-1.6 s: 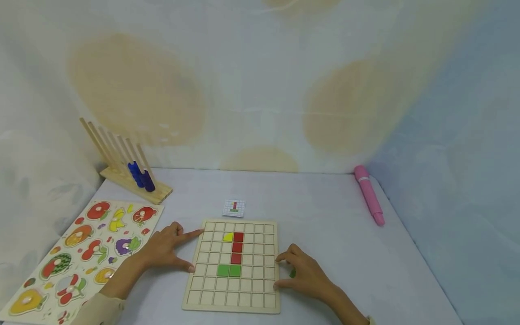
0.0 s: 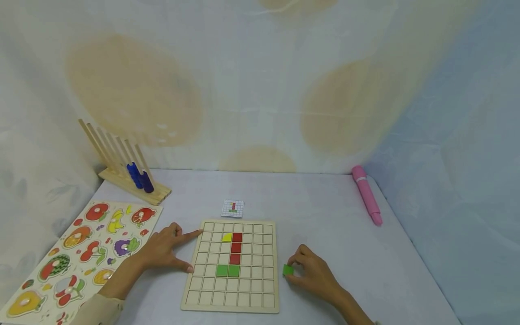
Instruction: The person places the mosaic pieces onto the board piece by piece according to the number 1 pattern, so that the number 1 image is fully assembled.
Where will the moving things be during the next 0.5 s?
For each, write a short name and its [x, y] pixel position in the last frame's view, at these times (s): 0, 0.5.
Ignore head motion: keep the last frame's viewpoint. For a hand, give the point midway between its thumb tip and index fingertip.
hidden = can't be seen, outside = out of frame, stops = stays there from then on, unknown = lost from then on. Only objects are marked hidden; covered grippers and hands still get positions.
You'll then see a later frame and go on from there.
green square mosaic tile: [288, 270] [265, 270]
right hand: [289, 272] [264, 272]

